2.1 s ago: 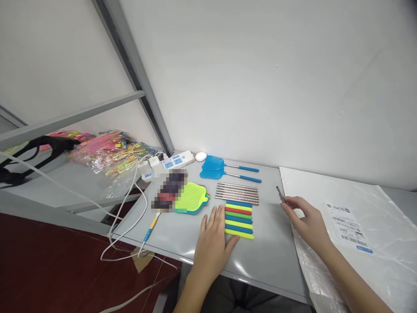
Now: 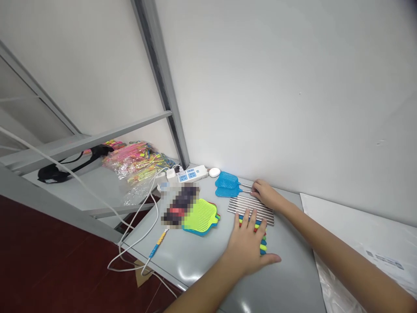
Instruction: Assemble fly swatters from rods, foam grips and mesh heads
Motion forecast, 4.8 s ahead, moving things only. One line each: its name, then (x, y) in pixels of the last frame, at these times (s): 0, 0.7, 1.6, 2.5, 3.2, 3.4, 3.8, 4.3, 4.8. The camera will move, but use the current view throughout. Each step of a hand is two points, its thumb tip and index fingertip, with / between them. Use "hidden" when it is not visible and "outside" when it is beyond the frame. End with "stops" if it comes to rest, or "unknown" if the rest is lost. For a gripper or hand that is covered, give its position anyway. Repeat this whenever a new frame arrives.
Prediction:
blue mesh swatter head: (227, 192) (226, 181) outside (160, 227) (192, 232) (197, 216) (200, 221) (200, 216) (200, 216)
blue foam grip: hidden hidden hidden outside (236, 211) (240, 208) (258, 217) (265, 286) (267, 308)
steel rod: (246, 192) (247, 187) outside hidden hidden hidden hidden (327, 272) (286, 294)
right hand: (252, 192)/(253, 194) (254, 189)/(254, 193) outside (385, 269)/(373, 265) (206, 234)/(196, 231) (215, 219)/(202, 217) (231, 224)/(210, 219) (313, 256)/(299, 253) outside

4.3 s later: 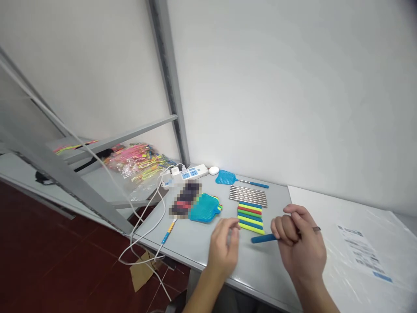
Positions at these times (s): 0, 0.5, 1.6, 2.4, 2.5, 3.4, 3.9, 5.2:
blue foam grip: (264, 238) (265, 255) hidden (296, 275) (299, 287) (296, 243) (291, 263) (287, 225)
steel rod: (306, 230) (292, 271) hidden hidden hidden hidden hidden hidden
left hand: (234, 231)/(239, 224) (258, 251)/(257, 248) (274, 211)/(276, 210) (299, 291)/(284, 295) (296, 297)/(284, 304) (283, 254)/(280, 251) (321, 269)/(291, 267) (282, 224)/(273, 226)
right hand: (295, 214)/(286, 213) (304, 271)/(296, 270) (288, 217)/(290, 223) (303, 276)/(323, 292) (307, 285)/(323, 300) (315, 245)/(311, 254) (317, 262)/(320, 272) (297, 227)/(301, 232)

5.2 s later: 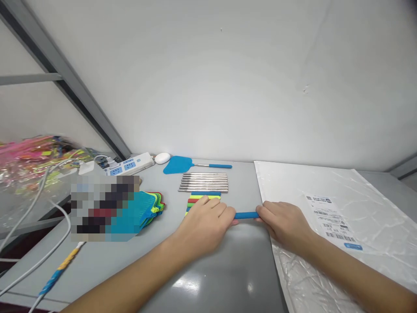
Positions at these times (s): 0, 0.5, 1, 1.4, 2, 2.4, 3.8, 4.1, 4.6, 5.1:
blue foam grip: (245, 216) (245, 206) (246, 216) (247, 221) (245, 225) (250, 225) (172, 302) (208, 247) (215, 259) (204, 241)
steel rod: hidden hidden hidden hidden hidden hidden (275, 221) (274, 197) (259, 185) (256, 182)
left hand: (235, 219)/(226, 222) (230, 212)/(225, 219) (235, 230)/(224, 237) (237, 240)/(224, 247) (235, 235)/(221, 243) (238, 222)/(239, 221) (206, 273)/(178, 302) (227, 244)/(229, 256) (218, 265)/(221, 269) (201, 238)/(203, 240)
right hand: (257, 216)/(263, 220) (265, 204)/(267, 208) (264, 207)/(255, 201) (265, 216)/(263, 213) (266, 219)/(263, 215) (254, 221)/(260, 226) (303, 221)/(299, 226) (287, 199)/(283, 194) (278, 187)/(265, 183) (264, 190)/(260, 176)

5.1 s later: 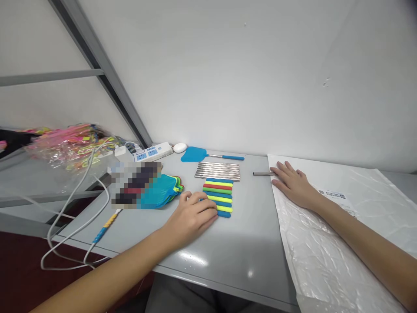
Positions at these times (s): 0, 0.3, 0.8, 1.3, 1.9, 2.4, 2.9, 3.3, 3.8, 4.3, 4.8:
blue foam grip: (220, 214) (222, 212) (201, 219) (217, 218) stops
steel rod: (267, 174) (267, 174) (268, 174) (269, 175) (271, 177) (264, 188) (262, 190) (259, 187) (274, 190) (216, 157) (210, 163)
left hand: (216, 215)/(217, 216) (219, 213)/(218, 215) (245, 228)/(246, 232) (260, 247)/(257, 245) (249, 220)/(253, 223) (248, 211)/(255, 202) (241, 191)/(237, 199) (236, 184)/(231, 193) (244, 196)/(238, 199) (252, 235)/(245, 231) unknown
right hand: (275, 181)/(271, 169) (275, 180)/(271, 169) (277, 179)/(273, 172) (277, 179)/(273, 171) (279, 178)/(279, 179) (274, 188)/(276, 189) (279, 188)/(280, 187) (282, 186)/(278, 186) (290, 185)/(287, 181) (217, 161)/(216, 158) (209, 161)/(213, 165)

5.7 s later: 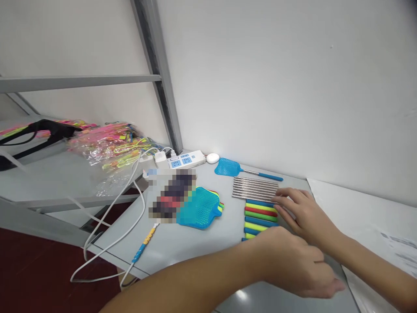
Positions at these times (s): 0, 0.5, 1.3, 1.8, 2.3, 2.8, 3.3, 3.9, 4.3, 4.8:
blue mesh swatter head: (227, 167) (227, 167) (227, 167) (227, 167) (227, 167) (227, 167) (227, 167) (230, 171) (236, 160) (279, 246)
steel rod with blue grip: (263, 175) (263, 175) (263, 175) (263, 175) (263, 175) (263, 175) (263, 175) (248, 171) (254, 164) (357, 253)
left hand: (346, 292)/(309, 275) (254, 231)/(242, 246) (259, 247)/(245, 248) (255, 247)/(247, 227) (253, 246)/(248, 226) (247, 246)/(244, 226) (249, 252)/(245, 229) (254, 256)/(245, 234) (251, 255)/(246, 235) (251, 260)/(257, 237)
right hand: (278, 208)/(271, 202) (298, 258)/(289, 231) (292, 274)/(288, 227) (292, 276)/(287, 227) unknown

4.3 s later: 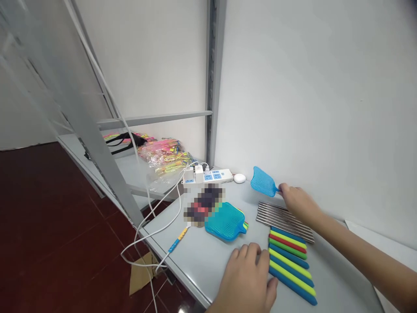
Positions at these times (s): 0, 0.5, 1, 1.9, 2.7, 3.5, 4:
blue mesh swatter head: (263, 183) (309, 280) outside outside (310, 296) (224, 221) (225, 218)
steel rod with blue grip: (281, 190) outside outside outside outside (301, 224) (300, 224)
left hand: (274, 282)/(269, 258) (275, 282)/(284, 253) (287, 295)/(293, 289) (280, 289)/(296, 287) (269, 281)/(273, 263) (220, 246)/(222, 228) (237, 243)/(238, 229)
right hand: (281, 193)/(280, 196) (365, 308)/(344, 294) outside outside outside/(368, 309) (255, 232)/(240, 223) (243, 238)/(237, 223)

